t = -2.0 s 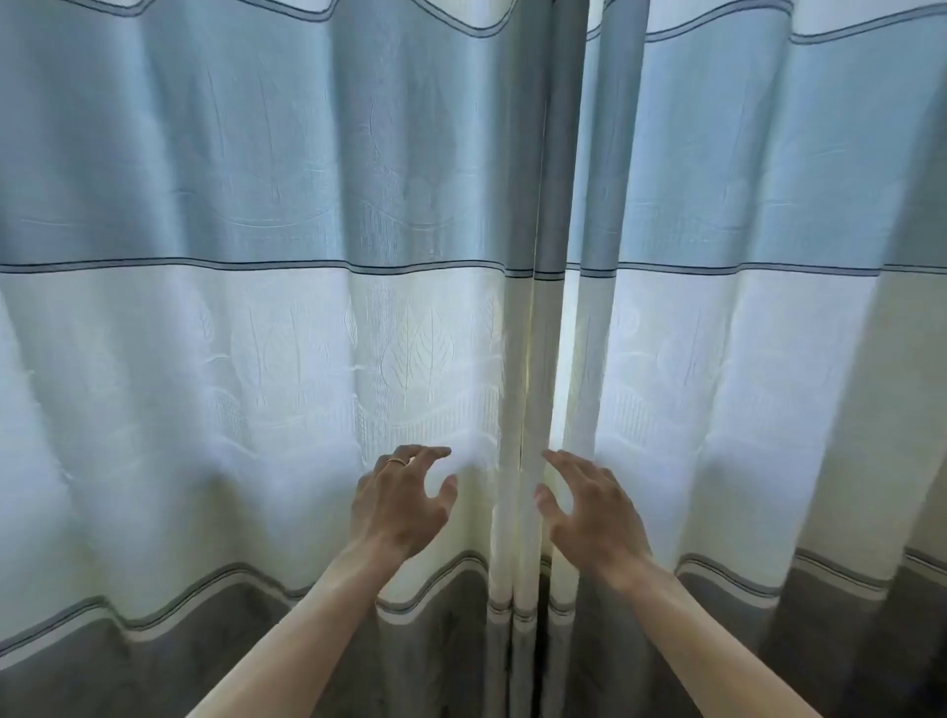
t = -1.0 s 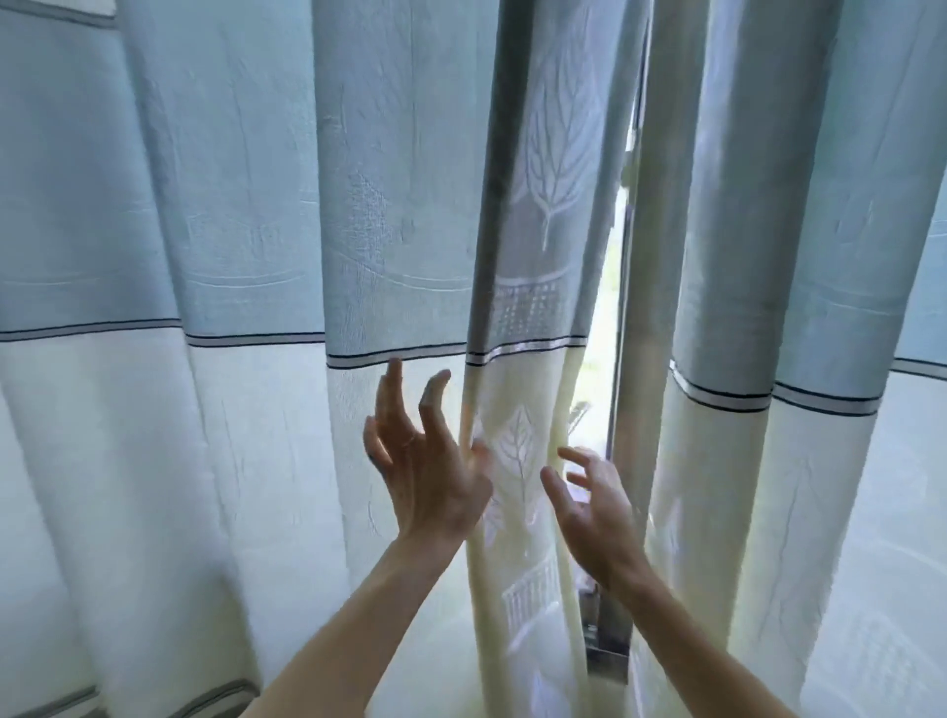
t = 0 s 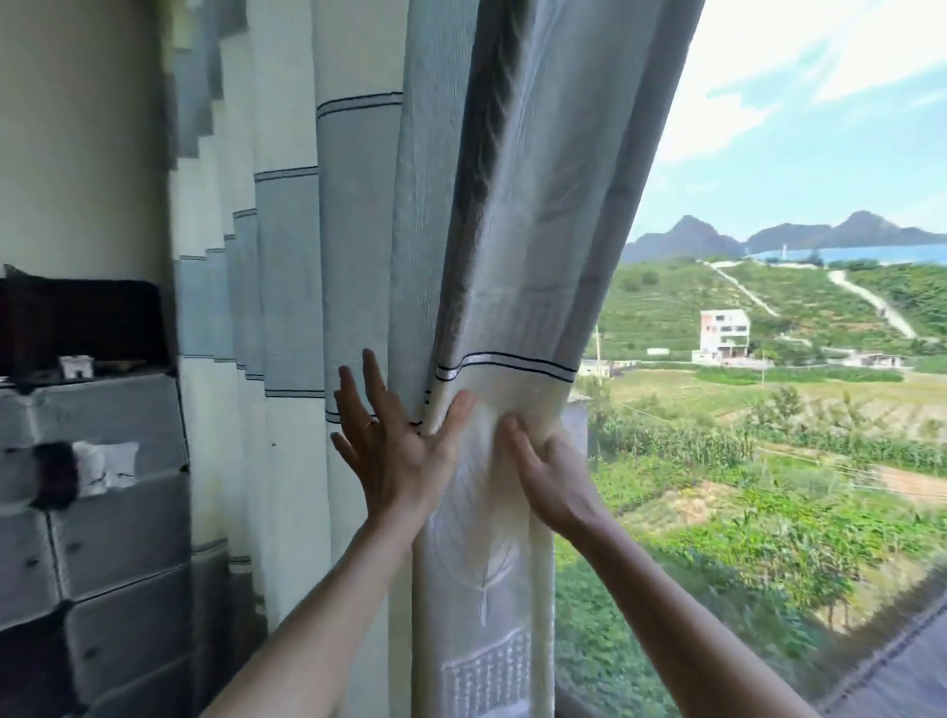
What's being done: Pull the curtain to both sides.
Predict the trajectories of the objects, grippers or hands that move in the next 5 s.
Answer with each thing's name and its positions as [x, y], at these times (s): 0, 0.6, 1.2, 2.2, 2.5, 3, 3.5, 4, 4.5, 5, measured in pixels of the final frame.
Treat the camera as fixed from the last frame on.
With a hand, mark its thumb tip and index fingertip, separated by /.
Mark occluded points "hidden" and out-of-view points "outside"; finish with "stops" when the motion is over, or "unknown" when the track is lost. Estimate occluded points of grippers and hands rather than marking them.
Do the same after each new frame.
striped leaf-pattern curtain: [414, 363] [341, 343] [274, 338] [234, 334] [228, 335] [222, 335] [226, 334] [215, 329] [204, 334] [205, 336]
left hand: [469, 394]/[369, 348] [336, 359]/[252, 343] [251, 347]/[200, 344] [209, 340]/[197, 342] [208, 340]/[191, 343] [203, 339]/[177, 342] [204, 339]/[187, 343] [208, 338]/[193, 339] [205, 337]/[185, 337] [200, 347]/[189, 348]
right hand: [509, 416]/[503, 425] [372, 380]/[380, 377] [280, 364]/[289, 362] [232, 350]/[239, 348] [227, 349]/[233, 348] [218, 348]/[226, 347] [220, 346]/[226, 346] [222, 342]/[232, 342] [215, 340]/[230, 338] [214, 345]/[230, 340]

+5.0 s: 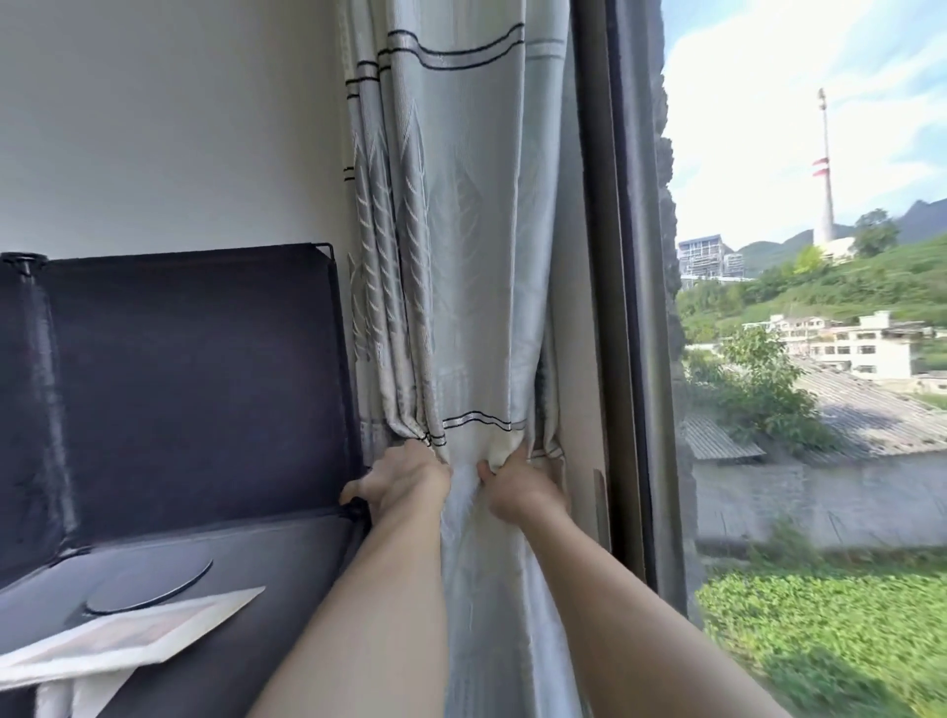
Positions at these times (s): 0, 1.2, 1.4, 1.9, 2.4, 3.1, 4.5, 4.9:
striped leaf-pattern curtain: [459, 392] outside [491, 523] [456, 414] [458, 368] [450, 373] [464, 709] [464, 709]
left hand: [443, 471]/[411, 470] [478, 331]/outside [463, 348]/[395, 154] [448, 334]/[407, 250] [455, 316]/[424, 257] [445, 325]/[417, 270] outside/[457, 595] unknown
right hand: [485, 458]/[530, 431] [591, 364]/outside [543, 359]/[610, 206] [480, 330]/[511, 258] [478, 310]/[497, 261] [464, 321]/[482, 276] outside unknown

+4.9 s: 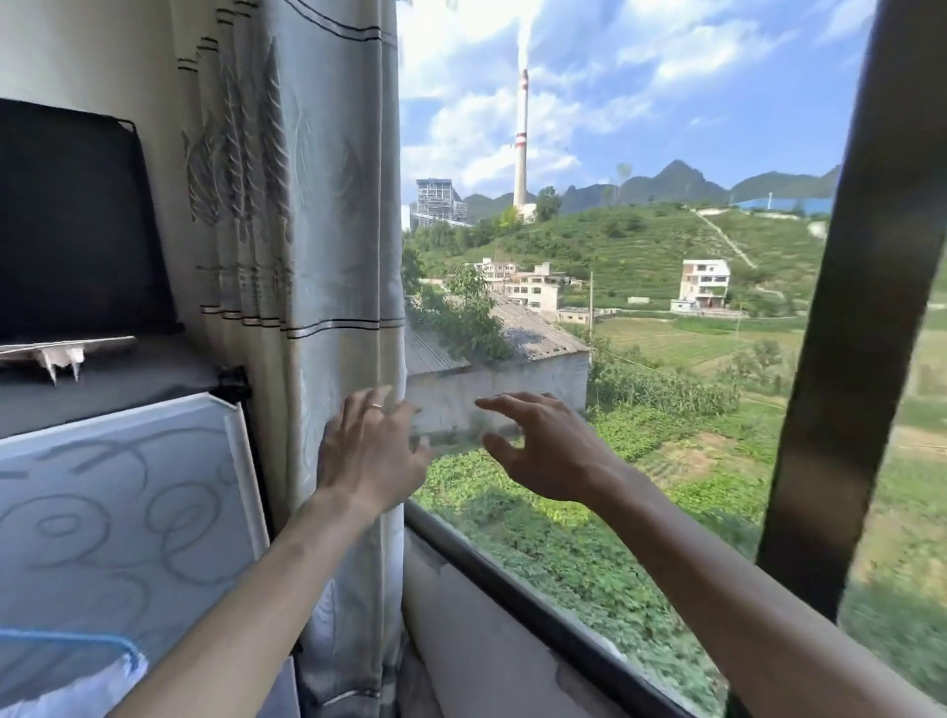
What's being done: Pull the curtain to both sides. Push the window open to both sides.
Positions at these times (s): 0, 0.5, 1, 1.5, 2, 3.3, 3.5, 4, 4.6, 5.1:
left hand: [428, 432]/[418, 398] [910, 679]/[882, 624] unknown
right hand: [484, 431]/[475, 392] outside unknown

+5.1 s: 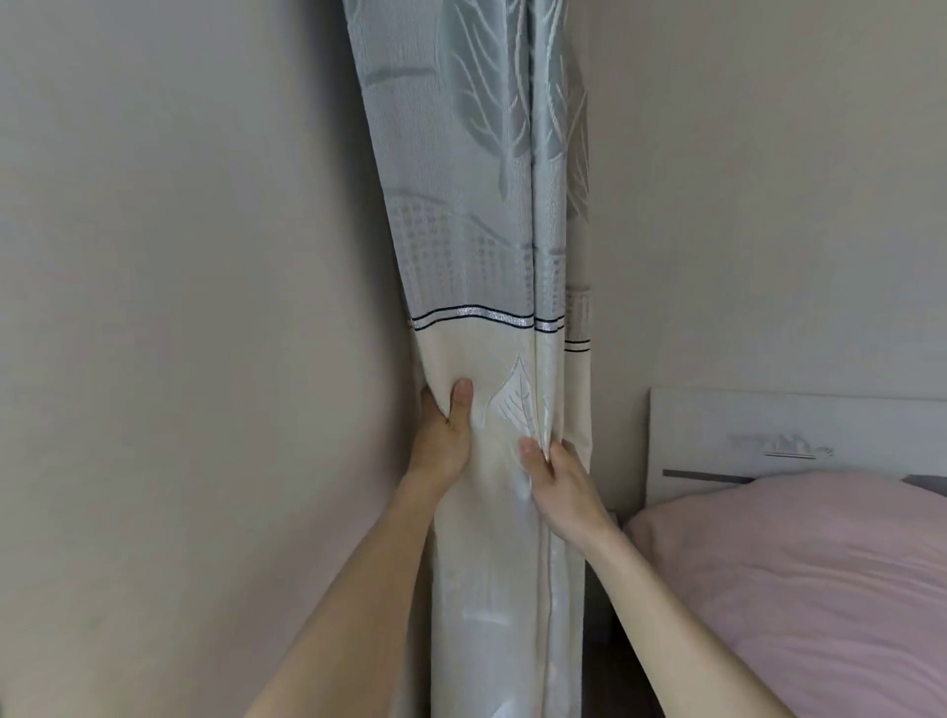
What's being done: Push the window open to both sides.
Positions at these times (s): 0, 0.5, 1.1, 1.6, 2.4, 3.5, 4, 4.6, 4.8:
striped leaf-pattern curtain: [500, 333] [538, 314] [542, 305] [542, 310] [460, 388] hidden hidden hidden hidden
left hand: [464, 376]/[452, 371] [511, 340]/[501, 344] [517, 327]/[516, 336] [501, 352]/[499, 371] [378, 614]/[341, 687] unknown
right hand: [527, 438]/[523, 432] [552, 378]/[548, 375] [549, 357]/[545, 370] [529, 398]/[529, 408] [397, 652]/[426, 656] unknown

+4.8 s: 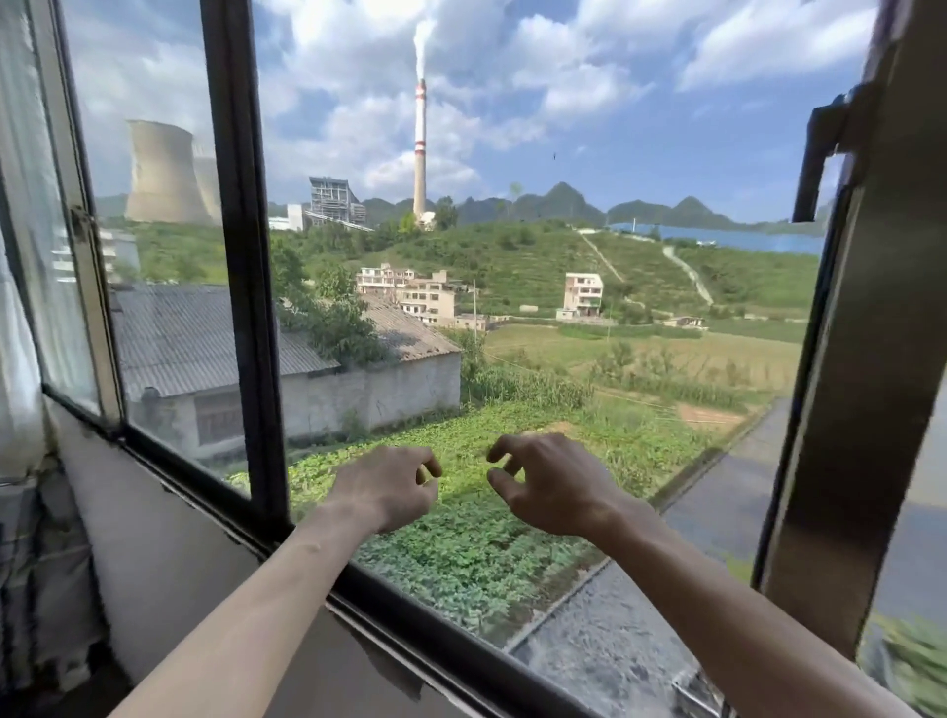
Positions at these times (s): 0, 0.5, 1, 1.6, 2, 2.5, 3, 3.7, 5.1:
dark-framed sliding window pane: [533, 289] [533, 289] [533, 289] [533, 289] [533, 289] [533, 289] [533, 289] [533, 289] [489, 312]
metal window latch: [826, 145] [826, 145] [826, 145] [826, 145] [848, 118] [833, 111] [840, 91] stops
left hand: [440, 478]/[443, 473] [448, 447]/[464, 438] [561, 315]/[585, 264] [620, 261]/[623, 183] [619, 261]/[621, 182] [620, 260]/[623, 180] [622, 261]/[622, 179] [619, 262]/[621, 184] [244, 321]/[241, 284]
right hand: [487, 468]/[485, 447] [495, 458]/[507, 446] [712, 301]/[741, 251] [785, 221]/[852, 101] [807, 215]/[859, 103] [814, 117]/[845, 104] [833, 54]/[844, 53] [811, 187]/[827, 47] [255, 362]/[266, 316]

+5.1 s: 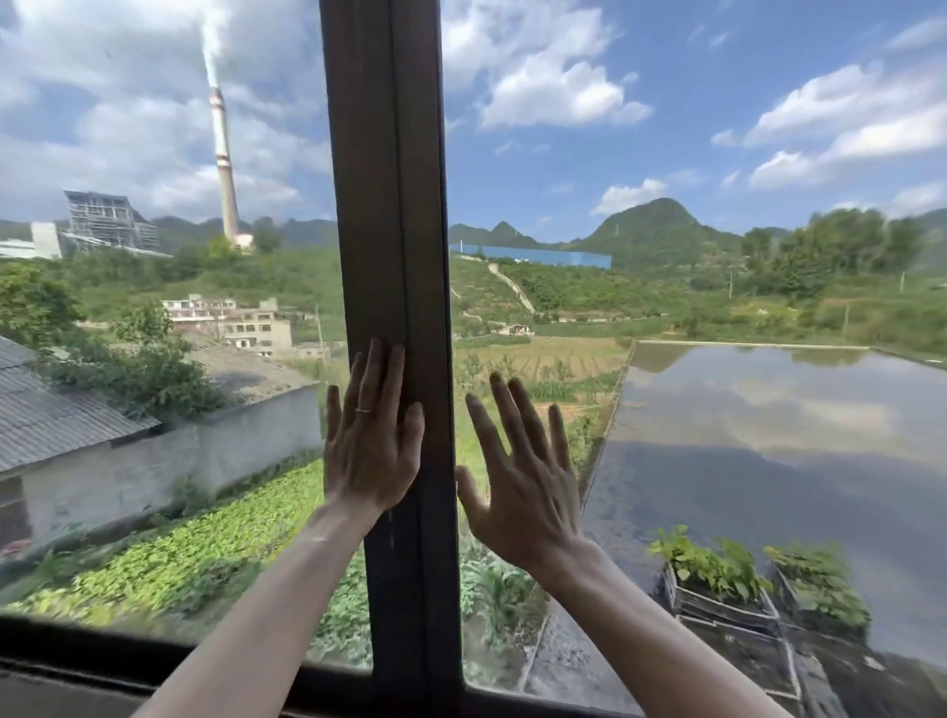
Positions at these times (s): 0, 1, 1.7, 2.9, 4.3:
dark-framed sliding window pane: [688, 348] [718, 361] outside outside outside
left hand: [413, 405]/[395, 348] [408, 404]/[394, 354] [692, 445]/[713, 457] outside outside
right hand: [465, 467]/[477, 393] [527, 465]/[556, 391] [733, 485]/[770, 414] outside outside

